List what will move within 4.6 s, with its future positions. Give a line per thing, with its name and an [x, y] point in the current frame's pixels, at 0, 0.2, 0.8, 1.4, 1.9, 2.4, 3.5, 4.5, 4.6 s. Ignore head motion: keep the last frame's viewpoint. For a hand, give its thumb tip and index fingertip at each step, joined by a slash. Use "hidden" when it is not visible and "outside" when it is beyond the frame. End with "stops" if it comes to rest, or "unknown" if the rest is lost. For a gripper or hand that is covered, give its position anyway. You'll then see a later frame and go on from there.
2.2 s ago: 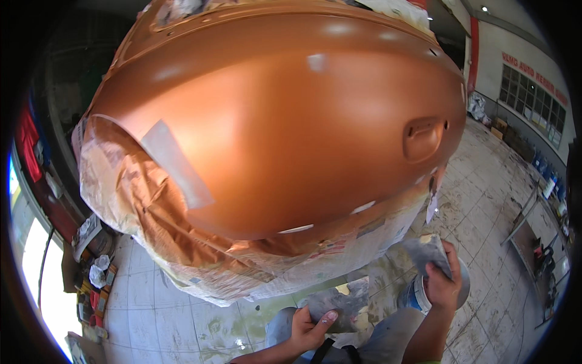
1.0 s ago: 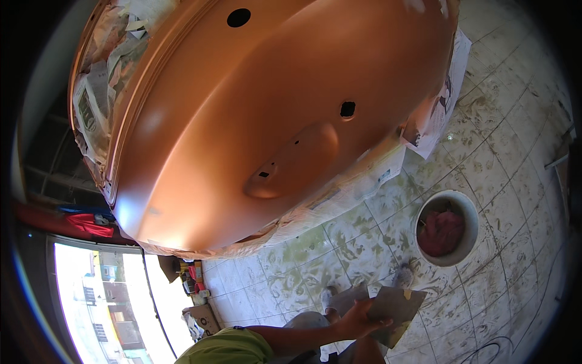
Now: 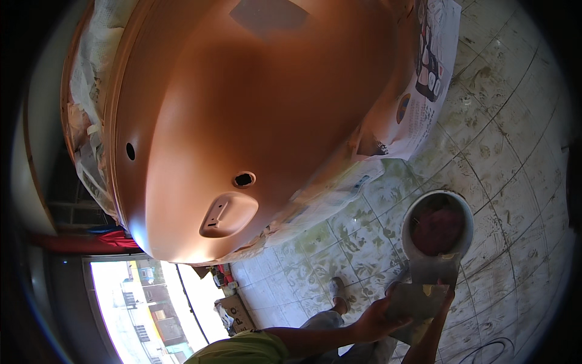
large metal mixing plate with yellow putty: [416, 311] [406, 299] [406, 314] outside outside hidden hidden hidden hidden
small metal putty spreader: [433, 270] [428, 266] [430, 292] outside outside outside hidden hidden hidden
left hand: [406, 320]/[408, 302] [402, 309]/[398, 292] [403, 319]/[400, 302] outside outside unknown
right hand: [436, 281]/[439, 273] [431, 281]/[433, 270] [414, 335]/[420, 322] outside outside outside unknown

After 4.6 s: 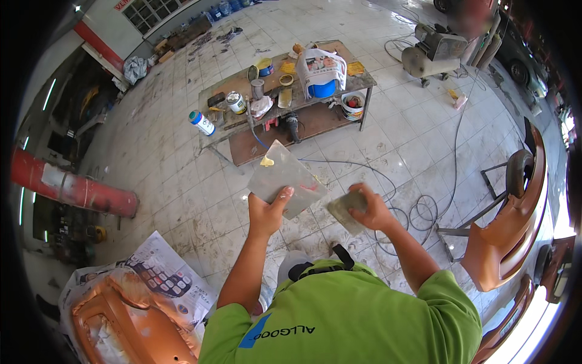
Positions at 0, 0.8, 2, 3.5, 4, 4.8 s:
large metal mixing plate with yellow putty: [286, 179] [337, 200] [271, 137] [181, 116] [181, 134] [182, 171]
small metal putty spreader: [349, 211] hidden [321, 167] [200, 119] [199, 147] [197, 119]
small white hardener tube: hidden hidden hidden [304, 33] [319, 43] [341, 33]
left hand: [292, 188]/[287, 181] [338, 201]/[330, 186] [269, 138]/[267, 133] [173, 117]/[184, 122] [177, 131]/[182, 142] [180, 170]/[183, 174]
right hand: [355, 212]/[348, 187] [334, 196]/[326, 202] [322, 172]/[308, 160] [210, 116]/[211, 118] [316, 51]/[320, 53] [338, 33]/[341, 37]

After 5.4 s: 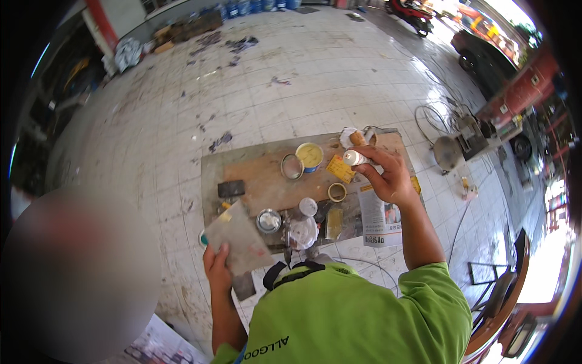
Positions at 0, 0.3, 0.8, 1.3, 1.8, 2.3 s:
large metal mixing plate with yellow putty: [238, 238] [253, 242] [239, 252] [235, 241] [265, 244] [270, 255]
small metal putty spreader: [243, 284] [246, 296] [237, 303] [239, 298] [252, 303] hidden
small white hardener tube: [357, 158] [317, 191] [308, 198] [334, 240] [321, 222] [294, 235]
left hand: [223, 246]/[221, 231] [239, 249]/[243, 236] [225, 258]/[228, 246] [221, 250]/[224, 238] [252, 249]/[255, 244] [259, 255]/[265, 252]
right hand: [358, 166]/[353, 148] [324, 192]/[317, 162] [320, 202]/[311, 180] [335, 231]/[329, 235] [327, 220]/[323, 209] [320, 224]/[305, 218]

